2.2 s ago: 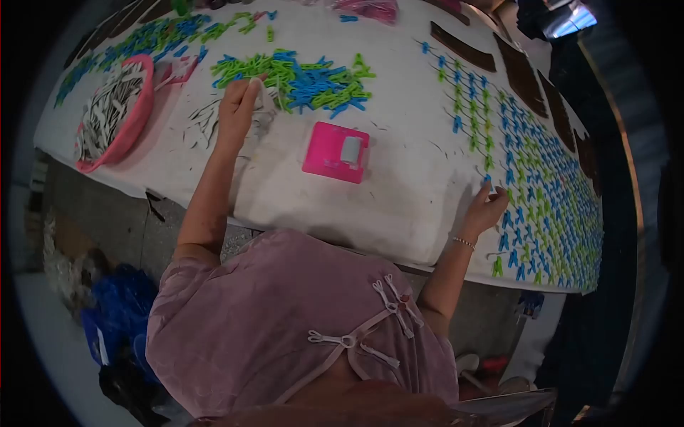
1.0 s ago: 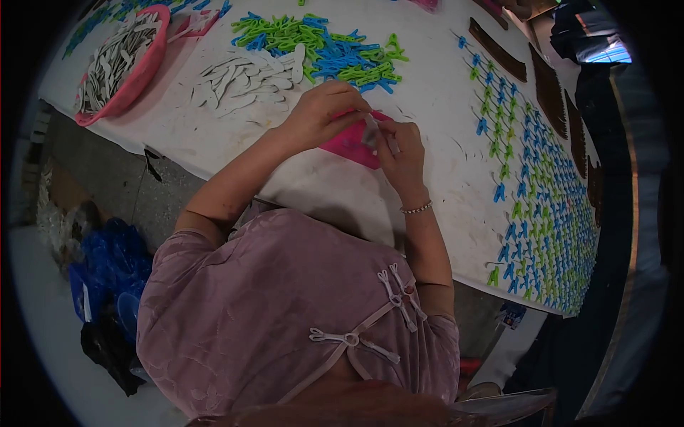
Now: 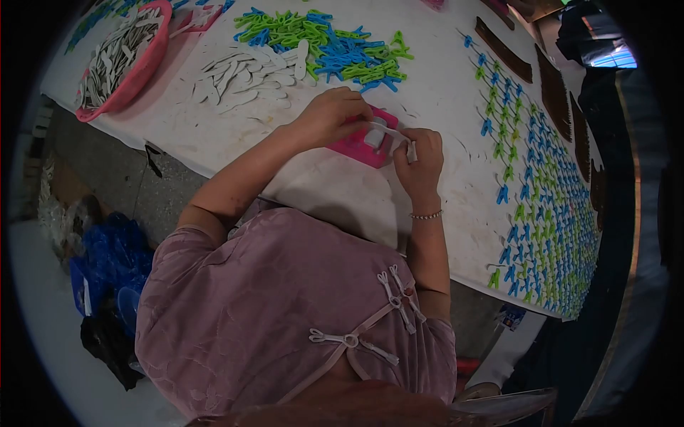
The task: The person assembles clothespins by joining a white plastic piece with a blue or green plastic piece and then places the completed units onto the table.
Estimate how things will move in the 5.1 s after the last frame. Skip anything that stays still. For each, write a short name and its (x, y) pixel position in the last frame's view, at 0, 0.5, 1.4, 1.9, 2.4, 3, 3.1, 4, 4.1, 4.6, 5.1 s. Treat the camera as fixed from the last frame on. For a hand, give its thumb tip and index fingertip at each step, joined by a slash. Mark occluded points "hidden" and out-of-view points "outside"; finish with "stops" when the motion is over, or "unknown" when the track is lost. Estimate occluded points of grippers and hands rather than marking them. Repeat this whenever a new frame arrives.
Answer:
white flat strip: (391, 132) (394, 123) (384, 133) (403, 122) (369, 77) (375, 94) (374, 95) (490, 168) (493, 166) stops
blue clothespin: hidden hidden hidden hidden (393, 83) (387, 113) (384, 112) (496, 174) stops
white flat strip: hidden hidden hidden hidden hidden hidden hidden hidden hidden (301, 65) (364, 87)
left hand: (363, 125)/(365, 119) (377, 130)/(375, 124) (363, 129)/(371, 113) (384, 131)/(393, 116) (361, 104)/(365, 78) (365, 120)/(371, 92) (365, 121)/(371, 93) (294, 86)/(301, 69) (294, 84)/(300, 68) (295, 79)/(302, 69) (343, 70)/(347, 63)
right hand: (404, 142)/(404, 132) (386, 132)/(399, 110) (392, 145)/(397, 125) (412, 133)/(419, 108) (399, 96)/(403, 94) (400, 131)/(414, 125) (396, 130)/(410, 122) (496, 182)/(489, 180) (500, 181)/(493, 179) (498, 176)/(493, 176) (412, 129)/(422, 119)

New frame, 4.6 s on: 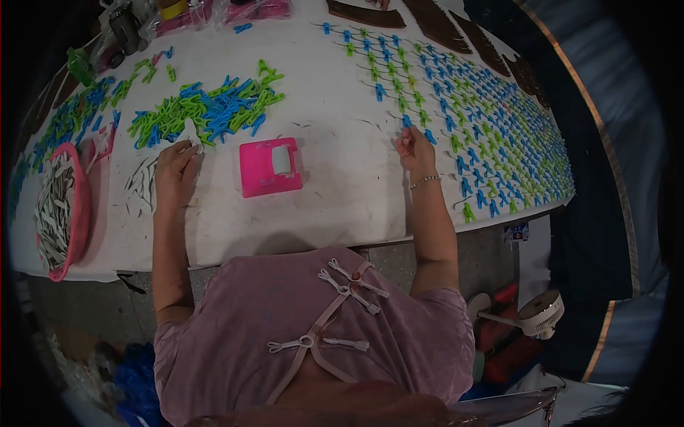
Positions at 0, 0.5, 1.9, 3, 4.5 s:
white flat strip: (192, 144) (244, 134) (280, 157) (268, 153) (243, 141)
left hand: (194, 158)/(194, 146) (220, 132)/(220, 123) (261, 163)/(260, 156) (258, 164)/(256, 150) (256, 147)/(246, 131)
right hand: (413, 127)/(408, 130) (298, 144)/(300, 130) (299, 160)/(294, 154) (283, 162)/(276, 142) (271, 107)/(272, 97)

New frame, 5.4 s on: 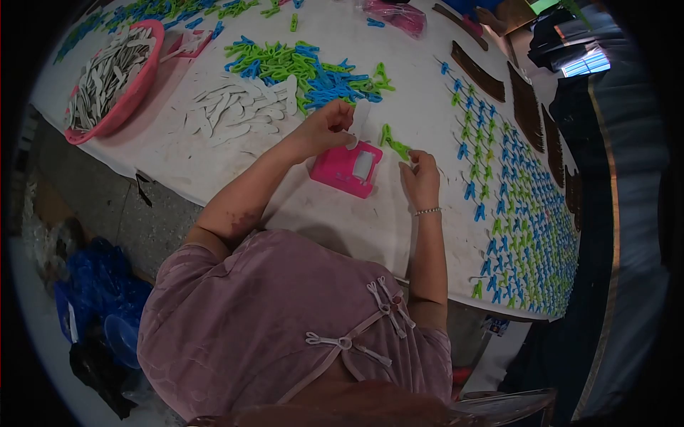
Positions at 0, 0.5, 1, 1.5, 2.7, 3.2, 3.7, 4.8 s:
white flat strip: (359, 121) (363, 131) (364, 140) (370, 149) (457, 162) stops
green clothespin: (400, 149) (406, 148) (381, 159) (376, 157) (462, 170) stops
white flat strip: (291, 94) (291, 94) (291, 94) (291, 94) (300, 89) (347, 121) (371, 149) (387, 166)
left hand: (353, 141)/(352, 120) (353, 152)/(358, 127) (354, 159)/(360, 132) (354, 163)/(362, 137) (294, 100)/(291, 83) (336, 113)/(338, 109) (358, 135)/(365, 133) (357, 161)/(360, 155)
right hand: (405, 164)/(412, 154) (401, 162)/(413, 151) (387, 176)/(393, 162) (383, 170)/(385, 157) (463, 173)/(457, 174) (416, 160)/(419, 152) (379, 165)/(379, 155) (394, 172)/(396, 163)

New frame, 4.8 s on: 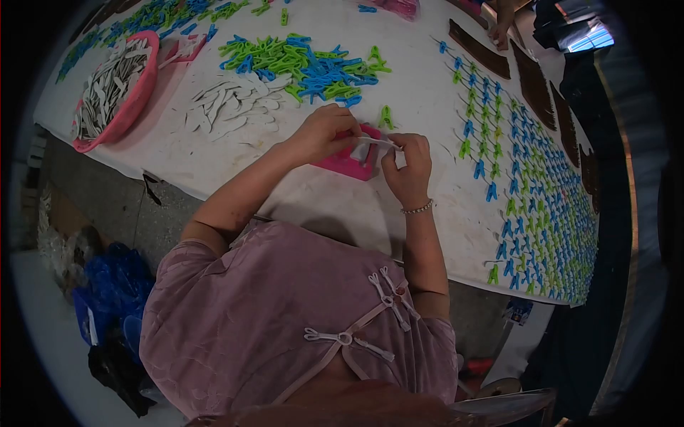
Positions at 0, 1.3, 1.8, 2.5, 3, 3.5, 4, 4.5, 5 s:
green clothespin: (385, 117) (385, 117) (385, 117) (395, 126) (374, 130) (377, 132) (392, 133) (482, 213) (490, 215)
white flat strip: (381, 143) (367, 144) (386, 144) (356, 107) (362, 120) (367, 129) (382, 127) (476, 202) (486, 206)
left hand: (352, 142)/(355, 135) (348, 145)/(354, 129) (367, 149)/(375, 134) (348, 127)/(348, 103) (351, 140)/(355, 114) (356, 139)/(360, 116) (350, 130)/(355, 105) (275, 97)/(279, 83) (278, 94)/(279, 84)
right hand: (391, 150)/(391, 140) (377, 154)/(379, 137) (397, 152)/(399, 130) (401, 132)/(410, 132) (383, 143)/(396, 139) (385, 145)/(393, 142) (403, 147)/(405, 146) (485, 222)/(479, 221) (492, 223)/(488, 221)

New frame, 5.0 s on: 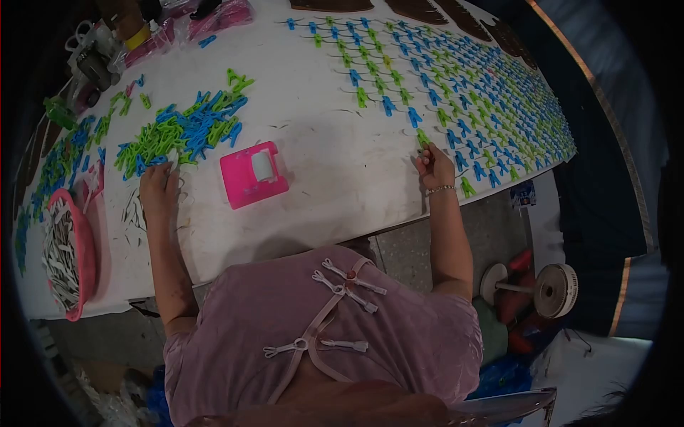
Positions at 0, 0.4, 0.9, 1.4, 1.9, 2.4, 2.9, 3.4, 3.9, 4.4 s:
white flat strip: hidden (159, 171) (199, 152) (239, 156) (241, 165) (263, 161) (267, 151) (255, 155) (260, 161) (264, 159)
left hand: (173, 173)/(169, 165) (154, 169)/(153, 161) (180, 156)/(176, 141) (218, 161)/(217, 150) (222, 172)/(224, 163) (239, 172)/(238, 167) (257, 166)/(255, 161) (243, 170)/(235, 154) (243, 174)/(238, 161) (248, 172)/(243, 158)
right hand: (431, 144)/(426, 146) (431, 143)/(424, 145) (333, 142)/(336, 141) (262, 157)/(258, 152) (260, 164)/(252, 160) (279, 162)/(271, 157) (272, 151)/(266, 135) (260, 164)/(251, 144) (275, 164)/(266, 148) (281, 159)/(271, 144)

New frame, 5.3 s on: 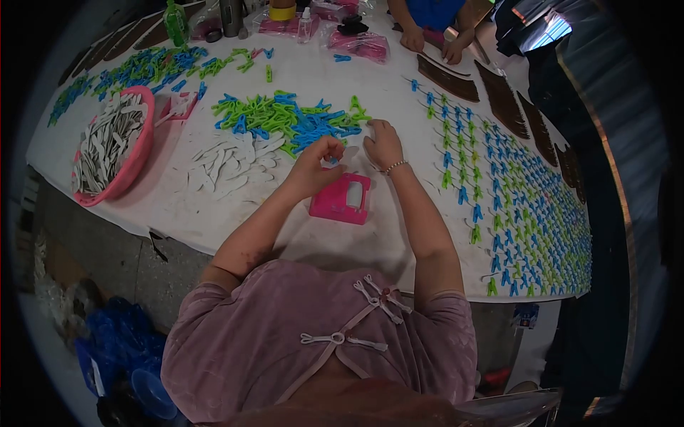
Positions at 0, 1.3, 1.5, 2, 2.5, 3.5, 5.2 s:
white flat strip: (342, 156) (345, 160) (345, 162) (350, 165) (420, 122) (428, 115) (435, 117)
green clothespin: (361, 118) (360, 175) (355, 175) (365, 172) (429, 125) (434, 118) (438, 124)
left hand: (345, 170)/(339, 154) (338, 176)/(341, 154) (337, 178)/(342, 156) (339, 174)/(341, 153) (333, 151)/(328, 130) (329, 147)/(324, 132) (330, 148)/(314, 158)
right hand: (369, 137)/(368, 124) (369, 183)/(378, 173) (365, 183)/(374, 172) (369, 182)/(373, 175) (426, 132)/(430, 134) (434, 128)/(436, 132) unknown

